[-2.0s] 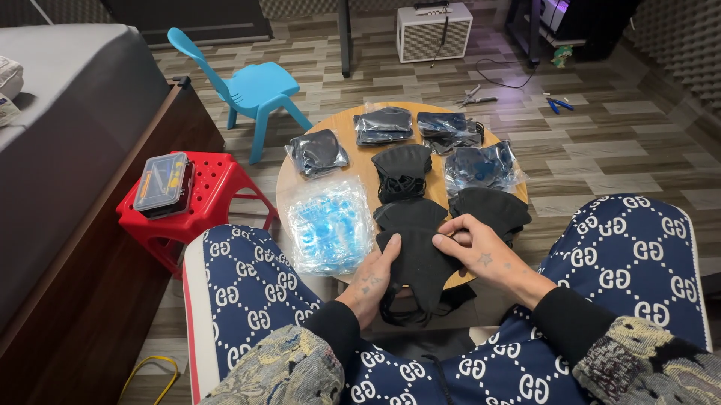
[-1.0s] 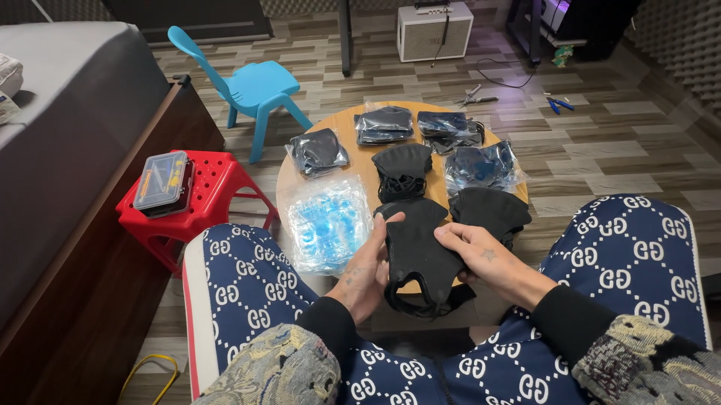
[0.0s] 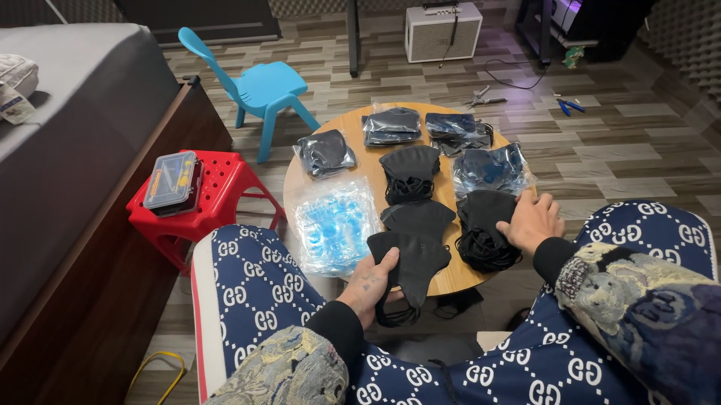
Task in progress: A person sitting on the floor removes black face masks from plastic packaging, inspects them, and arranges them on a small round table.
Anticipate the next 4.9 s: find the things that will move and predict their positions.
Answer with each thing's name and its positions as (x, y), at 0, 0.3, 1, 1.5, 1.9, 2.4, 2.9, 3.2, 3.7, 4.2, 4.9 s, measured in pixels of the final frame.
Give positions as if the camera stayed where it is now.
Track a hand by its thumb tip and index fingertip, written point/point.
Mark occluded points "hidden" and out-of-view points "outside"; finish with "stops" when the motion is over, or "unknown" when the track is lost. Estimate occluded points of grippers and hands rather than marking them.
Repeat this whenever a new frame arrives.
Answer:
stack of black face masks: (412, 261) (413, 262) (406, 256) (411, 272) (416, 272) (426, 266) (425, 262) (425, 260) (419, 261) stops
black face mask: (488, 211) (489, 212) (496, 205) (429, 268) (431, 268) hidden hidden hidden hidden hidden hidden
left hand: (399, 245)/(391, 252) (400, 246)/(393, 252) (394, 240)/(387, 246) (412, 247)/(404, 249) (411, 240)/(408, 252) (403, 233)/(400, 248) (387, 225)/(406, 222) (386, 224)/(403, 222) (407, 245)/(406, 257) (405, 243)/(395, 251) (409, 245)/(399, 252)
right hand: (502, 221)/(522, 203) (507, 218)/(530, 203) (519, 182)/(518, 181) (447, 250)/(450, 242) (443, 252)/(450, 246) (443, 239)/(439, 250) (440, 238)/(432, 259) (440, 236)/(432, 256) (447, 229)/(447, 234) (495, 231)/(515, 206) (514, 221)/(537, 205)

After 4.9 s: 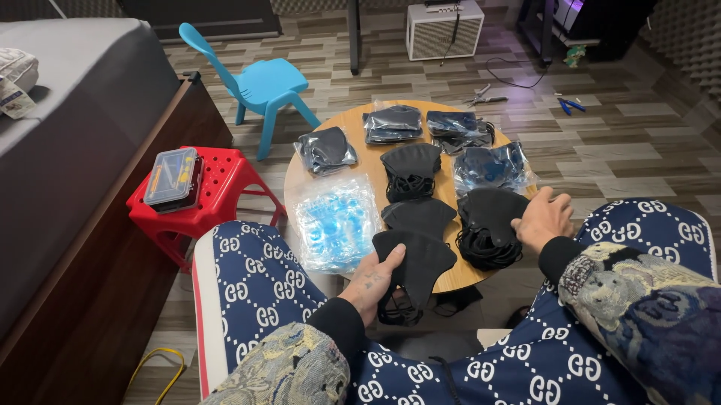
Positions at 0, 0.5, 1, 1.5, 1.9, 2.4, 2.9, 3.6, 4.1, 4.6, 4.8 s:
stack of black face masks: (417, 261) (411, 254) (416, 266) (423, 269) (428, 265) (431, 257) (431, 259) (414, 260) stops
black face mask: (493, 209) (500, 201) (435, 266) (439, 267) hidden hidden hidden hidden hidden hidden hidden
left hand: (410, 241)/(401, 248) (395, 240)/(399, 248) (419, 246)/(408, 246) (409, 218)/(413, 237) (412, 232)/(409, 249) (395, 219)/(411, 214) (413, 230)/(419, 238) (407, 236)/(392, 247) stops
right hand: (515, 218)/(539, 203) (531, 191)/(528, 191) (456, 253)/(456, 245) (453, 252)/(460, 251) (446, 241)/(449, 249) (450, 231)/(442, 252) (444, 230)/(438, 244) (502, 218)/(521, 198) (514, 215)/(536, 200) (535, 196)/(535, 186) (537, 182)/(532, 175)

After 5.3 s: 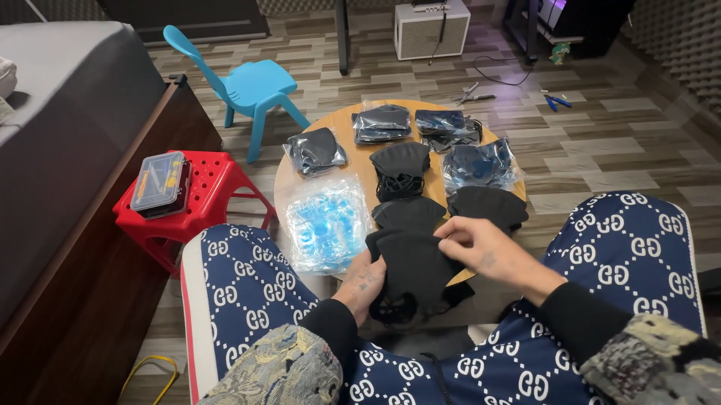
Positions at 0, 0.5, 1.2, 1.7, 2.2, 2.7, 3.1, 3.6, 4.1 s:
stack of black face masks: (403, 268) (411, 270) (423, 262) (422, 259) (417, 259) (408, 258) (412, 258) (412, 258) (400, 256)
black face mask: (488, 205) (488, 205) (488, 205) (488, 205) (488, 205) (488, 205) (488, 205) (482, 205) (461, 241)
left hand: (398, 237)/(386, 244) (408, 239)/(401, 247) (389, 226)/(402, 232) (385, 218)/(406, 217) (412, 248)/(408, 255) (398, 245)/(389, 250) (403, 247)/(394, 251) (403, 245)/(393, 248) (392, 241)/(378, 247)
right hand: (445, 247)/(438, 241) (440, 249)/(445, 247) (437, 237)/(434, 253) (435, 236)/(428, 253) (433, 228)/(433, 241) (486, 218)/(501, 200) (491, 222)/(514, 198) (511, 197)/(512, 193) (471, 223)/(459, 229)

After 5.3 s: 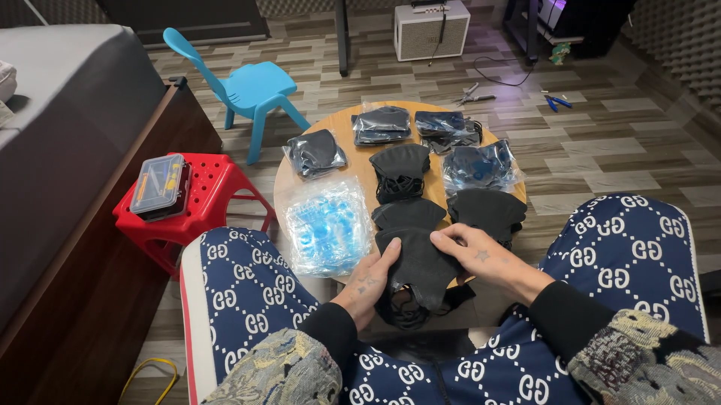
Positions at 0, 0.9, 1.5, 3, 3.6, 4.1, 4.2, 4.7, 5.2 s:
stack of black face masks: (420, 264) (422, 258) (423, 262) (398, 251) (401, 271) (414, 269) (416, 268) (423, 260) (423, 259)
black face mask: (487, 209) (487, 209) (487, 209) (482, 199) (414, 267) (421, 267) (421, 267) hidden hidden
left hand: (402, 236)/(405, 255) (384, 220)/(404, 216) (408, 237)/(403, 230) (385, 250)/(384, 251) (397, 255)/(393, 255) (400, 238)/(397, 255) (394, 219)/(393, 249) (406, 230)/(402, 238) (385, 222)/(400, 222)
right hand: (434, 235)/(438, 244) (433, 231)/(430, 252) (431, 231)/(432, 244) (510, 186)/(509, 179) (436, 249)/(436, 241) (437, 252)/(443, 246) (438, 251)/(445, 245) (437, 235)/(437, 248) (441, 232)/(433, 259)

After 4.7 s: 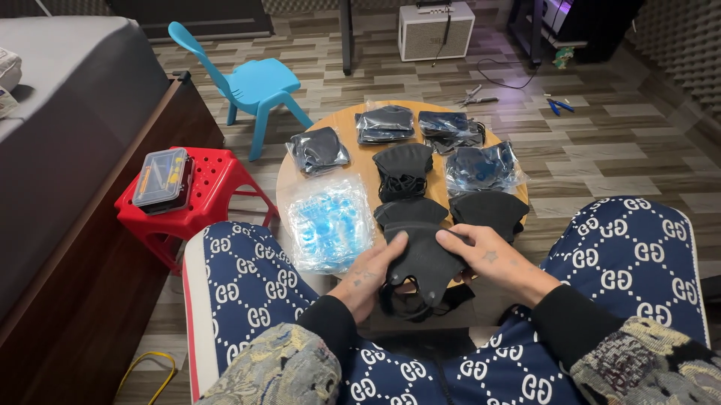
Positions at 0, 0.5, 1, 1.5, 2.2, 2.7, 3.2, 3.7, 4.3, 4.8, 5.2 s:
stack of black face masks: (424, 259) (424, 257) (428, 276) (432, 250) (436, 246) (436, 247) (435, 247) (432, 241) (484, 167) (466, 220) (447, 242)
clear plastic bag: (330, 224) (330, 224) (330, 224) (330, 224) (330, 224) (331, 225) (331, 223) (342, 213) (411, 205) (419, 249) (425, 246)
left hand: (408, 228)/(403, 237) (386, 220)/(402, 221) (415, 250)/(410, 244) (410, 243)/(404, 241) (311, 233)/(298, 230) (302, 226)/(291, 218) (324, 213)/(315, 218) (341, 200)/(336, 202) (403, 208)/(391, 202) (431, 226)/(425, 216) (436, 225)/(432, 215)
right hand: (438, 234)/(438, 247) (442, 231)/(433, 258) (438, 238)/(439, 250) (437, 245)/(435, 247) (444, 244)/(447, 242) (442, 245)/(449, 240) (442, 245)/(449, 241) (442, 240)/(443, 236) (489, 163)/(491, 163) (463, 221)/(466, 222) (454, 240)/(459, 240)

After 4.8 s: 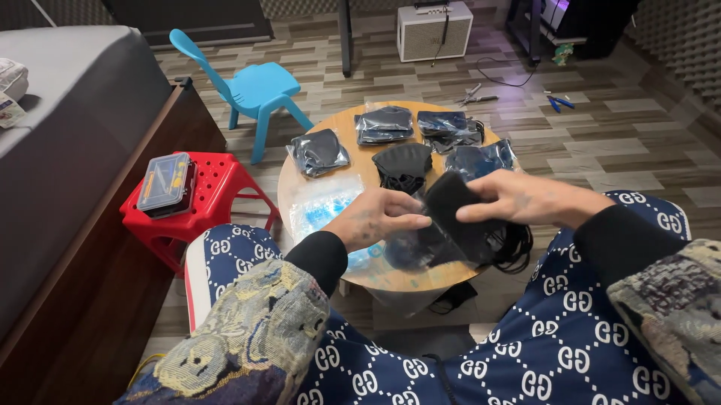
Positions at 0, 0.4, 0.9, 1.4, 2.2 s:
stack of black face masks: (462, 216) (444, 239) (445, 230) (426, 236) (405, 214)
clear plastic bag: (412, 245) (419, 242) (426, 227) (428, 229) (410, 200)
left hand: (427, 223)/(421, 213) (432, 222)/(428, 213) (410, 197)/(393, 180) (426, 221)/(412, 212) (388, 195)/(389, 195)
right hand: (459, 218)/(462, 219) (451, 237)/(456, 237) (460, 227)/(469, 238) (440, 229)/(450, 241) (504, 197)/(494, 201)

